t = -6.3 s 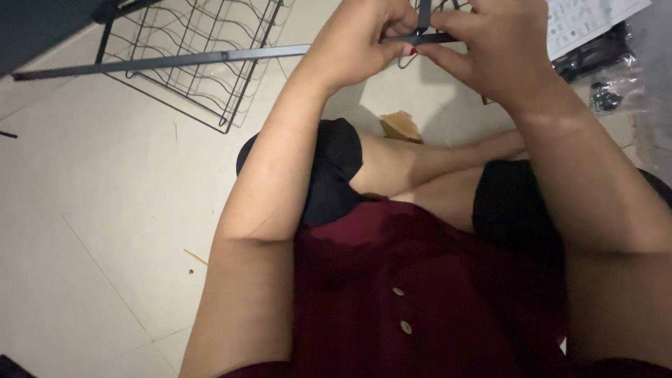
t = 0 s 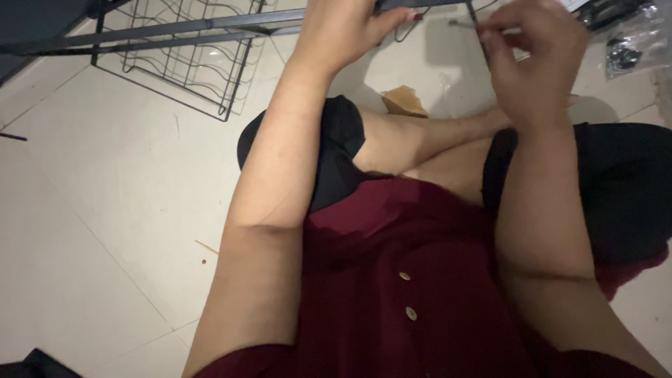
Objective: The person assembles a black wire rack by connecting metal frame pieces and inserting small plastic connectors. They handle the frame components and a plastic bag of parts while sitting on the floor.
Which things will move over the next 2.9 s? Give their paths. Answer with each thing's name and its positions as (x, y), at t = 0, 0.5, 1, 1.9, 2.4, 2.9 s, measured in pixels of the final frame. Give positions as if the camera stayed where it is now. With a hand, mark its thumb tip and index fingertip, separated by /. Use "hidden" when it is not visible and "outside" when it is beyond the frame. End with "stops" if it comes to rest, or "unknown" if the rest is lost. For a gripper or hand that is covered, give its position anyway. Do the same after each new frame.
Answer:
black metal side frame: hidden hidden (227, 38) (222, 35) (244, 50) (257, 42)
small silver wrench: (464, 24) (414, 54) (407, 78) stops
small clear bag of screws and connectors: (628, 53) (628, 53) (628, 53) (628, 53) (609, 52) (602, 52)
right hand: (487, 39)/(482, 31) (430, 52)/(431, 48) (420, 39)/(425, 30) (413, 21)/(424, 8) outside (604, 15)/outside

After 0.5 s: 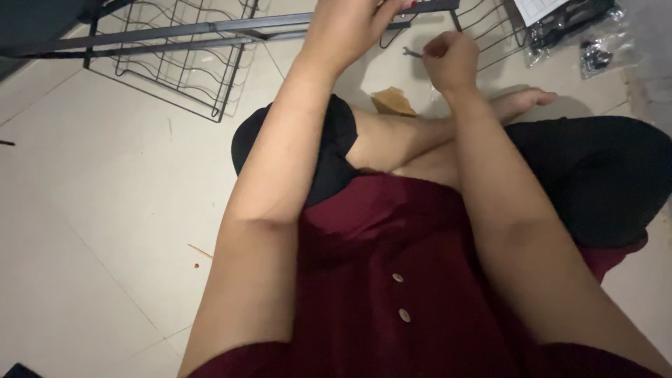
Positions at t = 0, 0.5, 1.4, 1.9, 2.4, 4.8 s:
black metal side frame: hidden (230, 35) (227, 31) (248, 47) (264, 37) (224, 18)
small silver wrench: (414, 54) (410, 75) stops
small clear bag of screws and connectors: (598, 55) (598, 55) (598, 55) (594, 54) (592, 54) (420, 41)
right hand: (428, 53)/(429, 49) (419, 39)/(424, 30) (414, 20)/(425, 8) (485, 1)/outside (594, 20)/outside (429, 54)/(434, 29)

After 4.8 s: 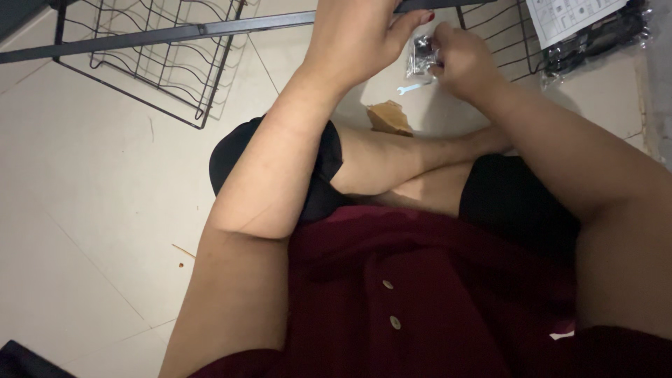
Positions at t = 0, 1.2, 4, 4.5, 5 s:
black metal side frame: (226, 28) hidden (223, 34) (225, 35) (238, 44)
small clear bag of screws and connectors: (422, 56) (419, 86) stops
right hand: (431, 69)/(436, 45) (511, 26)/(498, 16) unknown

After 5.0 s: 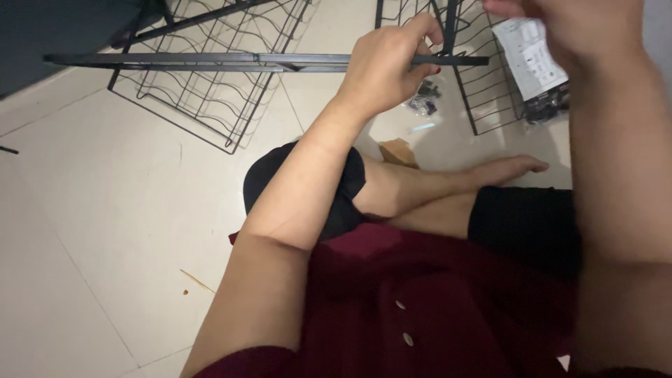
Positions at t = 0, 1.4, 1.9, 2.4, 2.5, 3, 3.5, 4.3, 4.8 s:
black metal side frame: (265, 61) (278, 63) (269, 64) (268, 62) (268, 61) (268, 59) (270, 58) stops
black metal crossbar: (450, 23) (458, 45) stops
left hand: (433, 69)/(432, 39) (440, 84)/(442, 65) (443, 82)/(437, 66) (445, 81)/(437, 66) (445, 80)/(439, 66) (445, 77)/(444, 56) (440, 75)/(451, 39) (442, 81)/(454, 40) (438, 80)/(448, 40)
right hand: (505, 5)/outside (470, 63)/(468, 47) (462, 58)/(467, 45) (465, 49)/(478, 40) (464, 48)/(479, 37) (459, 50)/(469, 41) (453, 85)/(466, 48) (470, 53)/(476, 46) (458, 53)/(473, 40)

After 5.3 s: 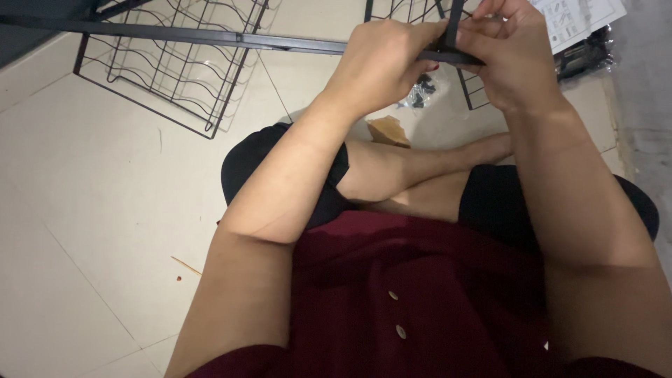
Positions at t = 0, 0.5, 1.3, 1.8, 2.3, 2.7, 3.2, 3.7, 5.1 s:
black metal side frame: (244, 40) (243, 32) (245, 43) (247, 43) (259, 71) (257, 81) (260, 94) (255, 94) (253, 91)
black metal crossbar: (455, 20) (456, 20) (448, 20) (443, 24) (439, 30) (427, 41) (417, 44) (422, 45) (428, 38)
left hand: (433, 65)/(445, 24) (437, 60)/(440, 26) (428, 67)/(432, 34) (426, 70)/(427, 37) (432, 73)/(428, 41) (416, 81)/(421, 46) (414, 84)/(408, 54) (417, 86)/(416, 56) (417, 89)/(419, 59)
right hand: (460, 34)/(477, 14) (456, 35)/(478, 16) (458, 29)/(461, 15) (445, 3)/(446, 11) (437, 4)/(439, 9) (429, 22)/(421, 33) (417, 36)/(415, 32) (431, 86)/(431, 61) (429, 94)/(433, 60)

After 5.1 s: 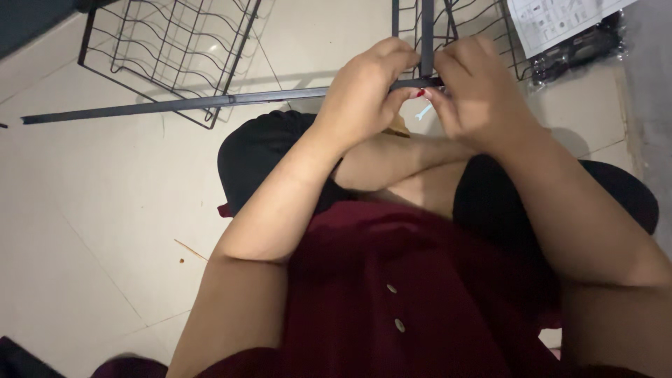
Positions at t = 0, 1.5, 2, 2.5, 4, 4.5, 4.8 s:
left hand: (416, 93)/(418, 60) (407, 38)/(420, 28) (406, 56)/(417, 48) (411, 43)/(423, 36) unknown
right hand: (429, 97)/(433, 60) (435, 99)/(445, 79) (419, 94)/(442, 80) (414, 100)/(431, 79) (425, 82)/(442, 68) (421, 83)/(434, 63) (420, 81)/(430, 61)

